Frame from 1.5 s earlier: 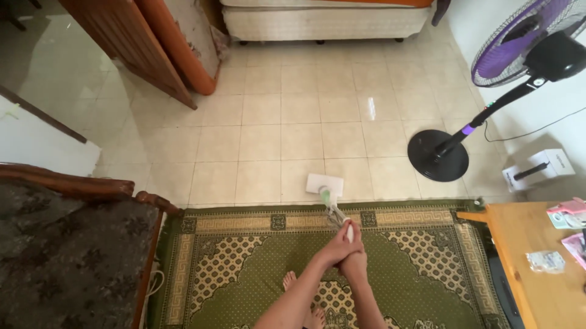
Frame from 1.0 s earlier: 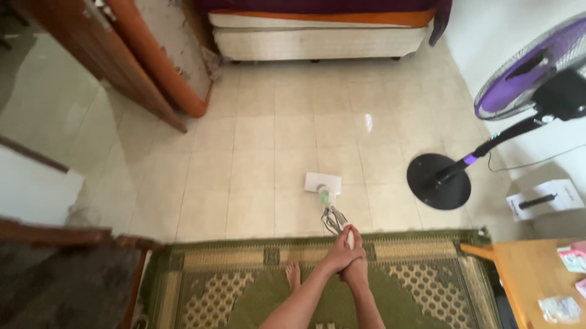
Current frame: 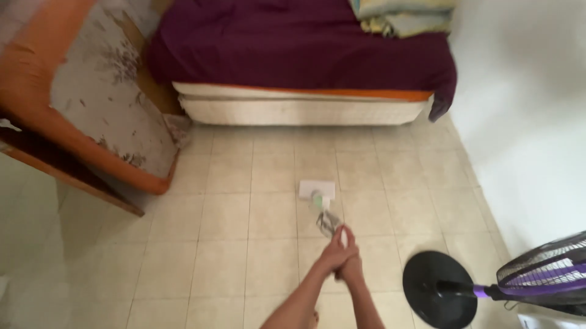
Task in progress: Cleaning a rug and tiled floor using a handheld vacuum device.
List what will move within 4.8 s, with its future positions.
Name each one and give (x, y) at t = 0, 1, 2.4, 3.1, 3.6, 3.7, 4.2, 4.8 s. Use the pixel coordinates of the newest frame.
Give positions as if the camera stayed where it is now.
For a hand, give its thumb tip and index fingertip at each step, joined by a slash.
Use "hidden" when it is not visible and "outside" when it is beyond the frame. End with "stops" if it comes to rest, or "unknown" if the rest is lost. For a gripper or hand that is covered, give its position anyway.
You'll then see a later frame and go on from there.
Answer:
white and green stick vacuum: (322, 208) (325, 124) (370, 286) outside outside outside outside (412, 318)
left hand: (357, 250)/(340, 225) (344, 149)/(332, 139) outside/(384, 307) outside outside outside outside outside/(445, 325)
right hand: (334, 249)/(341, 236) (331, 148)/(333, 149) outside outside outside outside outside outside

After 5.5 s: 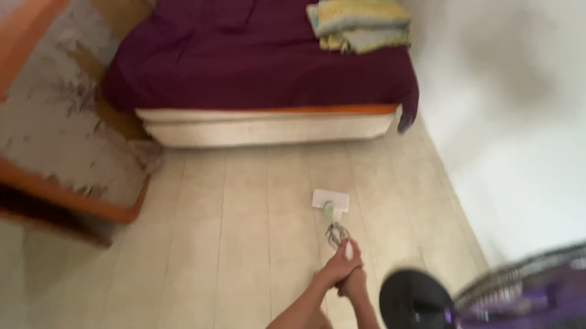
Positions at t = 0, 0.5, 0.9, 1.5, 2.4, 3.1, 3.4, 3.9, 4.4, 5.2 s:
white and green stick vacuum: (334, 220) (341, 155) (345, 125) (341, 130) (325, 212) (328, 321) outside outside outside outside
left hand: (362, 265)/(345, 239) (363, 182)/(349, 172) (366, 147)/(355, 137) (363, 158)/(353, 149) (341, 254)/(329, 232) outside outside outside outside outside
right hand: (336, 271)/(341, 261) (348, 180)/(356, 173) (350, 145)/(358, 142) (348, 156)/(358, 154) (325, 248)/(325, 256) outside outside outside outside outside

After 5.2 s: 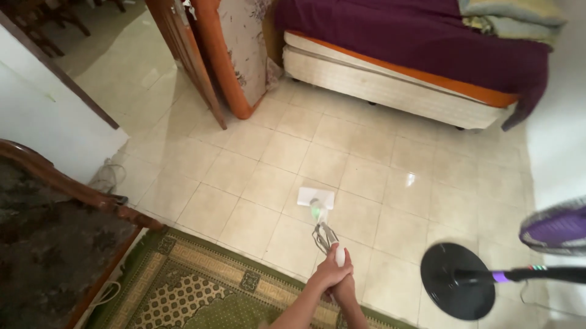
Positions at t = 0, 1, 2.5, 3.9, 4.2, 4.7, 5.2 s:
white and green stick vacuum: (320, 219) (330, 92) (313, 60) (276, 159) (286, 180) (276, 229) (249, 279)
left hand: (351, 271)/(334, 243) (346, 125)/(335, 119) (319, 82)/(314, 77) (290, 191)/(281, 181) (304, 216)/(293, 204) (292, 275)/(280, 257) (262, 313)/(252, 291)
right hand: (333, 265)/(347, 250) (335, 138)/(335, 142) (313, 85)/(307, 93) (276, 196)/(276, 204) (288, 221)/(286, 231) (282, 278)/(280, 284) (249, 320)/(246, 326)

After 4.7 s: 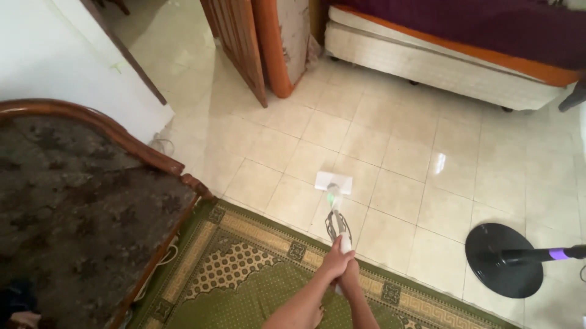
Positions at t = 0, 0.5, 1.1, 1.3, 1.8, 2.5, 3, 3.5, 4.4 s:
white and green stick vacuum: (335, 206) (313, 251) (296, 231) (307, 205) (310, 143) (306, 62) (321, 31) (323, 25) (290, 117)
left hand: (354, 250)/(339, 233) (328, 284)/(315, 263) (323, 270)/(310, 249) (328, 239)/(315, 222) (326, 177)/(316, 164) (315, 87)/(309, 81) (331, 46)/(322, 41) (331, 43)/(323, 43) (304, 151)/(295, 145)
right hand: (340, 253)/(337, 258) (313, 289)/(310, 294) (307, 273)/(302, 282) (313, 244)/(308, 253) (313, 179)/(308, 188) (304, 95)/(300, 102) (323, 61)/(318, 67) (326, 49)/(318, 64) (298, 142)/(290, 160)

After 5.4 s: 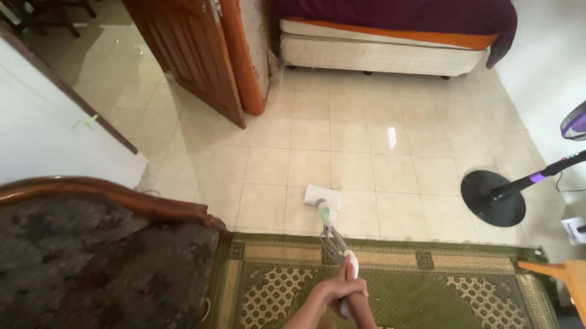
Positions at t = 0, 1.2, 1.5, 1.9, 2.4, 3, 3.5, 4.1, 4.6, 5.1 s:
white and green stick vacuum: (328, 223) (363, 179) (368, 150) (363, 119) (387, 66) (406, 38) (415, 20) (410, 32) (436, 34) (472, 35)
left hand: (368, 291)/(346, 255) (384, 209)/(369, 193) (388, 178)/(375, 165) (380, 136)/(371, 130) (396, 86)/(390, 83) (414, 53)/(409, 52) (412, 40)/(410, 44) (402, 47)/(405, 54) (416, 47)/(421, 54) (459, 35)/(461, 41)
right hand: (350, 270)/(341, 289) (357, 218)/(361, 204) (362, 191)/(365, 182) (361, 143)/(366, 137) (385, 85)/(382, 94) (406, 50)/(403, 63) (410, 23)/(402, 34) (403, 33)/(393, 46) (420, 32)/(413, 43) (454, 38)/(443, 47)

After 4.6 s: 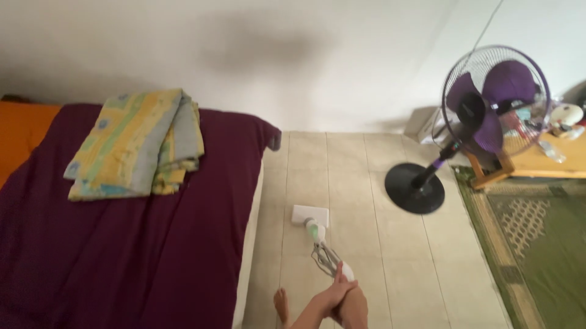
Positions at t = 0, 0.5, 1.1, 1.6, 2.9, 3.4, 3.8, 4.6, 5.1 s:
white and green stick vacuum: (319, 240) (298, 184) (303, 134) (305, 104) (277, 92) (244, 78) (223, 75) (161, 77) (115, 82)
left hand: (357, 280)/(340, 262) (316, 205)/(305, 198) (321, 151)/(311, 149) (324, 116)/(314, 118) (292, 100)/(280, 108) (265, 75)/(253, 89) (246, 72)/(237, 83) (179, 64)/(174, 76) (131, 68)/(132, 80)
right hand: (339, 275)/(341, 282) (306, 208)/(307, 220) (311, 150)/(312, 164) (316, 119)/(316, 133) (282, 87)/(284, 98) (257, 76)/(262, 84) (246, 70)/(251, 76) (183, 79)/(188, 83) (146, 89)/(149, 90)

